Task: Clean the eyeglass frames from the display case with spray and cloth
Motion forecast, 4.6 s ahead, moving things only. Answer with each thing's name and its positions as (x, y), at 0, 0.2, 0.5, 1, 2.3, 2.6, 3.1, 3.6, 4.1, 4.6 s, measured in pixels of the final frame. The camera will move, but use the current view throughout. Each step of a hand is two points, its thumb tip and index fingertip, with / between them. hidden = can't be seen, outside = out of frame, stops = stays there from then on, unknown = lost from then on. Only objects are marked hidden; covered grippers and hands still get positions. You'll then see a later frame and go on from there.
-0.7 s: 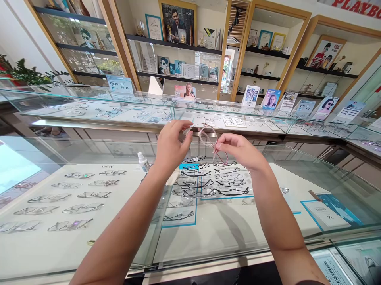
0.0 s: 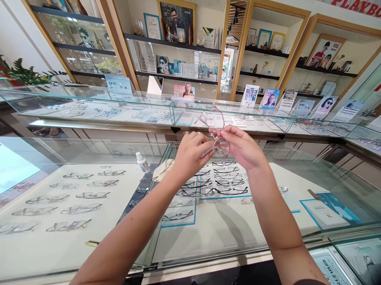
pink round eyeglass frames: (218, 135) (219, 133) (226, 127) (231, 121) (230, 125) (230, 125) (228, 125) (224, 128) (212, 135) (206, 140)
small white spray bottle: (142, 163) (142, 163) (142, 163) hidden hidden (156, 138) (191, 142) (186, 138) (186, 140) (190, 140)
left hand: (215, 148)/(215, 145) (216, 148)/(213, 146) (216, 148)/(212, 149) (165, 128)/(168, 127) unknown
right hand: (221, 132)/(223, 136) (221, 131)/(223, 135) (228, 125)/(231, 129) (235, 121)/(236, 123) (232, 123)/(233, 126) (231, 124)/(232, 126) (229, 126)/(231, 127) (224, 127)/(226, 130) (210, 135)/(212, 139) (202, 141)/(205, 144)

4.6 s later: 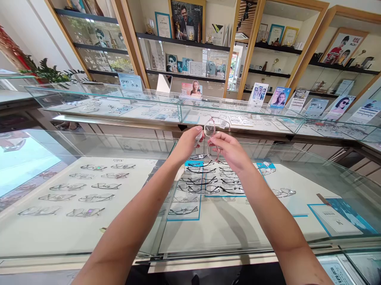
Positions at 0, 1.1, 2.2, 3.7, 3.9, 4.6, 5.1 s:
pink round eyeglass frames: (214, 138) (222, 131) (221, 132) (220, 132) (220, 131) (218, 134) (210, 139)
small white spray bottle: (199, 137) (202, 137) (156, 143) (156, 146) stops
beige cleaning cloth: (179, 173) (179, 173) (179, 173) (175, 169) (174, 168) (190, 150) (190, 146)
left hand: (200, 126)/(202, 139) (200, 126)/(202, 138) (164, 144)/(160, 145) (174, 163)/(170, 163) (173, 159)/(170, 159) (188, 132)/(188, 134) (187, 124)/(197, 124)
right hand: (210, 138)/(213, 142) (222, 129)/(223, 133) (221, 129)/(222, 134) (220, 130)/(222, 133) (220, 130)/(222, 134) (218, 132)/(220, 136) (213, 141)/(215, 143)

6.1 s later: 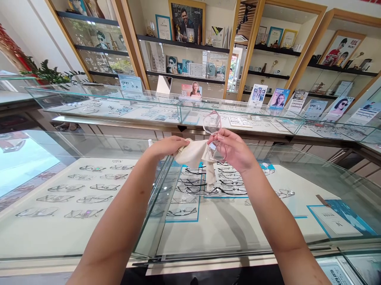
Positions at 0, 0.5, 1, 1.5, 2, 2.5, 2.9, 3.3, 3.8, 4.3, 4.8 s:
pink round eyeglass frames: (214, 136) (216, 137) (216, 135) (215, 136) (219, 134) (222, 131) (224, 132) (224, 131) (223, 129) stops
beige cleaning cloth: (198, 157) (208, 166) (201, 161) (199, 162) (204, 161) (209, 153) (209, 161) (211, 161) (215, 167) (217, 162) (217, 162)
left hand: (191, 145)/(189, 150) (207, 144)/(210, 144) (208, 144)/(202, 151) (207, 144)/(201, 150) (204, 140)/(197, 143) (208, 138)/(199, 139) (212, 144)/(202, 142) (216, 146)/(207, 146) (223, 145)/(219, 145) (224, 143)/(219, 143) (226, 142)/(223, 140)
right hand: (216, 136)/(219, 140) (219, 136)/(221, 140) (218, 137)/(220, 140) (219, 137)/(220, 140) (221, 132)/(222, 135) (223, 129)/(224, 133) (223, 129)/(224, 132) (223, 128)/(224, 132) (222, 128)/(223, 132) (220, 131)/(223, 135) (220, 131)/(223, 133)

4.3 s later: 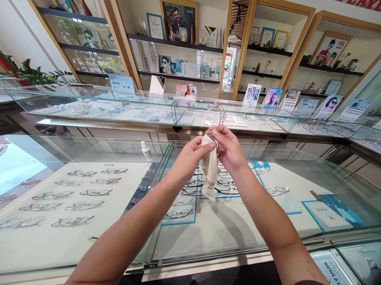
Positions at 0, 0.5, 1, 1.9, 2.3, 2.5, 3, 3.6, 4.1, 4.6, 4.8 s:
beige cleaning cloth: (209, 164) (209, 163) (205, 162) (208, 159) (206, 155) (203, 157) (204, 154) (203, 149) (200, 154) (200, 156) (197, 159)
left hand: (218, 143)/(213, 144) (220, 143)/(217, 140) (217, 139)/(214, 145) (212, 137)/(214, 139) (216, 142)/(213, 137) (209, 136)/(210, 138) (214, 140)/(212, 138) (212, 143)/(210, 140) (202, 135)/(206, 142) (207, 140)/(206, 139) (201, 138)/(200, 146)
right hand: (213, 131)/(217, 135) (213, 131)/(216, 134) (211, 132)/(216, 135) (208, 135)/(212, 137) (211, 132)/(214, 134) (209, 134)/(210, 134) (210, 132)/(212, 134) (211, 131)/(213, 133) (208, 132)/(210, 134) stops

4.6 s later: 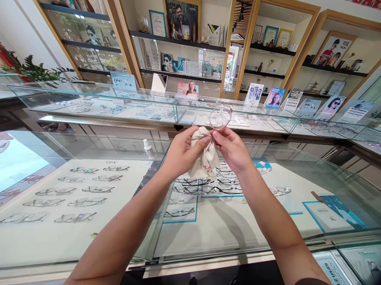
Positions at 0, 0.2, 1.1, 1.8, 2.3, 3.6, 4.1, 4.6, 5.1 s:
pink round eyeglass frames: (215, 130) (215, 129) (215, 128) (216, 126) (207, 136) (204, 138) (206, 139) (204, 140) (202, 141)
beige cleaning cloth: (204, 154) (201, 157) (201, 156) (198, 149) (189, 146) (196, 147) (198, 147) (197, 143) (197, 140)
left hand: (212, 138)/(210, 138) (206, 137)/(204, 145) (207, 141)/(208, 145) (198, 126)/(202, 139) (188, 119)/(198, 132) (208, 138)/(205, 134) (211, 139)/(205, 132) (209, 136)/(206, 131) (205, 132)/(203, 135)
right hand: (213, 132)/(214, 133) (212, 132)/(213, 134) (214, 131)/(214, 133) (217, 128)/(218, 130) (207, 139)/(210, 144) (205, 141)/(206, 146) (204, 142)/(204, 150) (202, 145)/(199, 146) (199, 147)/(197, 150)

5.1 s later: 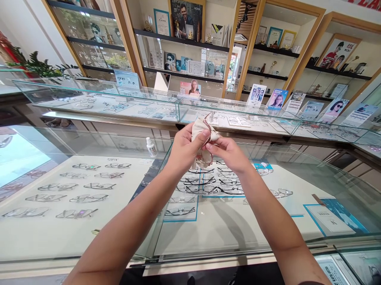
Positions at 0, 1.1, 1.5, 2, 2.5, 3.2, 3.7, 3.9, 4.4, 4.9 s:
beige cleaning cloth: (202, 139) (200, 147) (202, 145) stops
left hand: (211, 131)/(208, 134) (208, 136)/(212, 130) (215, 139)/(213, 129) (214, 136)/(210, 131) (204, 125)/(208, 135) (210, 129)/(209, 134) (214, 136)/(210, 131) (203, 123)/(206, 136) stops
right hand: (205, 146)/(202, 149) (212, 139)/(211, 146) (212, 140)/(210, 148) (209, 142)/(208, 150) (207, 144)/(206, 151) (208, 143)/(207, 152) (211, 140)/(210, 150) (207, 143)/(206, 152) stops

